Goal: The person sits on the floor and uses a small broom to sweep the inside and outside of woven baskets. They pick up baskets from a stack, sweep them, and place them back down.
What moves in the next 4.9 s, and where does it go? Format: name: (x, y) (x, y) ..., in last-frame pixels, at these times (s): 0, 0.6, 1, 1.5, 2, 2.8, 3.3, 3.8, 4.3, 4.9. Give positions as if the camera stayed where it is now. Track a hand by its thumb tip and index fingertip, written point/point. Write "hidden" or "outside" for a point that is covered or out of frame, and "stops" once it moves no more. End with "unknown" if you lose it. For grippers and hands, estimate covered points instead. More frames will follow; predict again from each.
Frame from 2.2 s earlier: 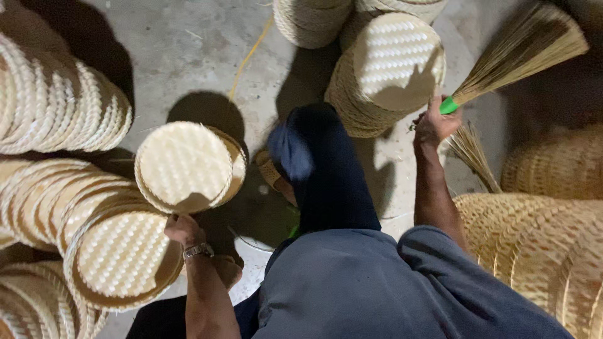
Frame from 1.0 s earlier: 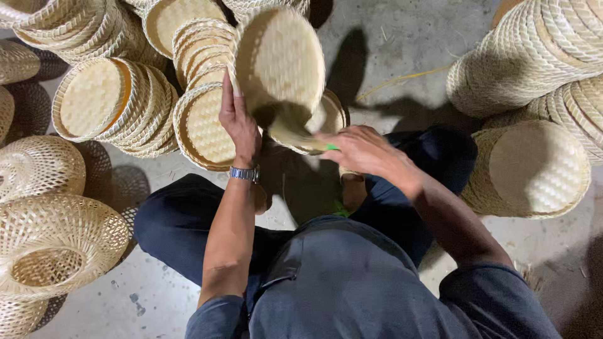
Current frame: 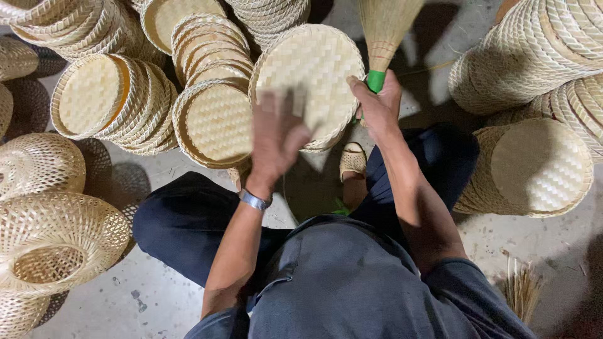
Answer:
small straw broom with green handle: (386, 28) (265, 112) (342, 64) (487, 36) (393, 43) (556, 182) outside outside outside (306, 102)
round woven bamboo tray: (308, 85) (276, 82) (236, 54) (221, 76) (309, 91) (596, 160) (553, 202) (545, 188) (554, 168) (554, 168)
round woven bamboo tray: (321, 120) (321, 120) (321, 120) (321, 120) (321, 125) (321, 128) (323, 141) (318, 129) (344, 83) (324, 80)
left hand: (305, 129)/(279, 94) (261, 106)/(262, 95) (209, 91)/(211, 78) (200, 101)/(199, 90) (317, 138)/(322, 120) (282, 148)/(278, 140) (278, 148)/(280, 146) (276, 154)/(279, 151) (283, 112)/(279, 107) (269, 99)/(261, 78)
right hand: (351, 80)/(362, 77) (313, 141)/(302, 118) (350, 106)/(350, 83) (384, 95)/(426, 68) (363, 91)/(364, 99) outside (558, 246)/(550, 253) (538, 230)/(528, 239) (584, 192)/outside (346, 122)/(338, 120)

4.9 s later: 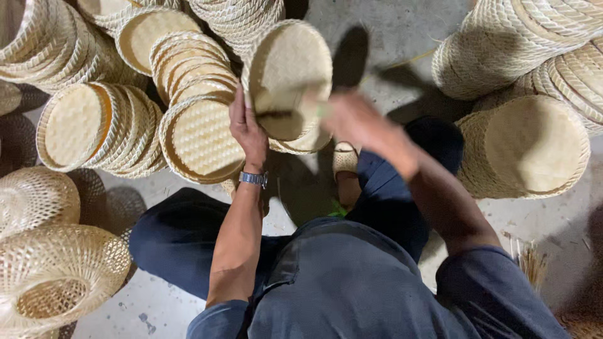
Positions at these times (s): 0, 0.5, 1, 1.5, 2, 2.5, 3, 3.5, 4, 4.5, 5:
small straw broom with green handle: (283, 102) (363, 12) (296, 19) (325, 21) (370, 23) (381, 27) (470, 31) (573, 129) outside outside outside
round woven bamboo tray: (287, 80) (283, 66) (277, 77) (277, 71) (242, 81) (279, 86) (377, 61) (602, 161) (578, 168) (560, 164) (557, 142)
round woven bamboo tray: (303, 139) (303, 139) (303, 139) (303, 139) (303, 139) (303, 139) (303, 139) (311, 128) (304, 138) (303, 128) (295, 96)
left hand: (245, 102)/(235, 82) (227, 101)/(217, 85) (274, 120)/(272, 104) (230, 102)/(231, 89) (216, 104)/(214, 91) (289, 127)/(290, 110) (323, 142)/(322, 121) (284, 141)/(277, 136) (281, 144)/(272, 148) (282, 141)/(285, 141) (275, 132)/(272, 126)
right hand: (325, 118)/(317, 116) (339, 74)/(355, 70) (326, 60)/(330, 30) (349, 78)/(345, 61) (357, 100)/(375, 66) (343, 96)/(346, 102) (461, 70)/(469, 86) outside (570, 216)/(564, 223) (551, 206)/(539, 212) (569, 185)/(573, 193)

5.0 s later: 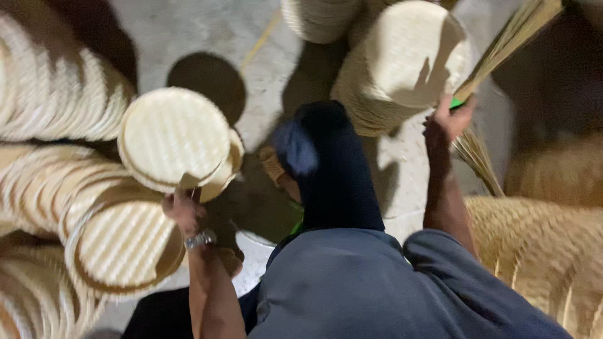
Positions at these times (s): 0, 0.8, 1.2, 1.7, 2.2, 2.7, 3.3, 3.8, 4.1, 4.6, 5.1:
small straw broom with green handle: (499, 52) (105, 67) (147, 41) (75, 86) (137, 126) (181, 49) (192, 30) outside (526, 8) (526, 56) (522, 57)
round woven bamboo tray: (174, 139) (88, 180) (51, 212) (44, 211) (16, 198) (38, 216) (28, 210) (236, 44) (425, 18) (434, 57) (432, 58)
round woven bamboo tray: hidden hidden hidden (161, 183) (161, 183) (161, 183) (161, 183) (161, 183) (186, 163) (200, 164) (200, 165)
left hand: (180, 184)/(174, 180) (124, 190)/(95, 182) (116, 198)/(89, 190) (153, 192)/(133, 176) (69, 216)/(62, 207) (153, 197)/(134, 183) (198, 191)/(191, 164) (201, 175)/(186, 159) (193, 200)/(181, 200) (196, 189)/(189, 199) (198, 190)/(189, 201)
right hand: (443, 80)/(452, 82) (185, 90)/(178, 79) (183, 101)/(197, 92) (153, 124)/(132, 102) (213, 146)/(183, 134) (181, 134)/(189, 130) (193, 82)/(207, 85) (334, 1)/outside (478, 47)/(476, 54) (465, 98)/(472, 102) (460, 102)/(460, 108)

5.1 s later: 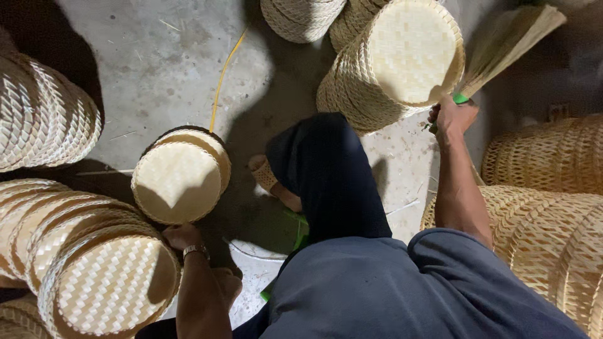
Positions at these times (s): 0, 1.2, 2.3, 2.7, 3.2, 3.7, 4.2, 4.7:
small straw broom with green handle: (504, 47) (111, 232) outside outside (149, 53) (84, 79) outside (25, 171)
round woven bamboo tray: (416, 54) (338, 123) stops
round woven bamboo tray: (176, 183) (29, 205) outside (23, 236) outside outside outside outside
left hand: (178, 207)/(169, 219) (49, 231)/(23, 221) (96, 241)/(68, 227) (48, 249)/(54, 234) outside outside outside outside
right hand: (443, 95)/(443, 101) (159, 211)/(128, 214) (88, 162)/(58, 134) (143, 239)/(104, 234) (161, 166)/(135, 142) (137, 160)/(137, 146) (66, 244)/(54, 225) (124, 231)/(117, 215)

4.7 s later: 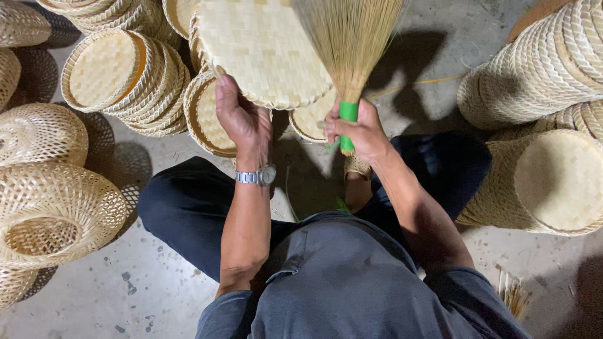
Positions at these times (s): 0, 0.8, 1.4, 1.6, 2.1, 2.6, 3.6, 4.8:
small straw broom with green handle: (349, 47) (403, 42) (418, 49) (421, 49) (408, 48) (393, 47) (586, 261) outside
round woven bamboo tray: (269, 45) (311, 68) (314, 57) (311, 52) (300, 54) (303, 65) (586, 170) (567, 228)
round woven bamboo tray: (315, 118) (315, 118) (315, 118) (315, 118) (315, 118) (321, 120) (325, 121) (326, 135)
left hand: (219, 77)/(220, 60) (317, 148)/(334, 125) (264, 97)/(256, 74) (265, 98)/(252, 71) (302, 111)/(314, 92) (325, 134)/(343, 106) (298, 148)/(296, 144) (296, 147)/(292, 154)
right hand: (331, 120)/(336, 110) (371, 80)/(377, 87) (387, 59)/(392, 64) (389, 54)/(395, 58) (382, 48)/(389, 48) (370, 59)/(383, 62) outside (558, 279)/(550, 284)

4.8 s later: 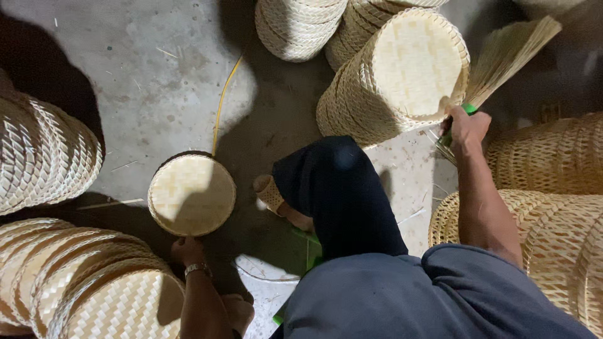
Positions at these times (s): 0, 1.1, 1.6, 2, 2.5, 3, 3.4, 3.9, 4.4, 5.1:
small straw broom with green handle: (501, 64) (274, 25) (114, 193) (135, 34) (87, 91) (54, 82) (113, 134) (116, 228) outside (135, 24)
round woven bamboo tray: (420, 66) (378, 68) stops
round woven bamboo tray: (191, 195) (141, 185) (49, 206) (63, 201) (118, 207) (130, 199) (41, 207) outside outside (115, 131)
left hand: (188, 220)/(193, 228) (113, 236)/(105, 226) (25, 279)/(35, 259) (35, 281)/(67, 281) (66, 262)/(89, 256) (176, 215)/(148, 199) (60, 258)/(52, 254) outside outside (168, 212)/(152, 194)
right hand: (450, 105)/(449, 115) (312, 122)/(324, 92) (201, 185)/(160, 196) (166, 123)/(188, 115) (156, 161)/(176, 141) (130, 159)/(152, 139) (177, 153)/(154, 130) (163, 214)/(143, 200) (135, 198)/(115, 180) (191, 91)/(198, 85)

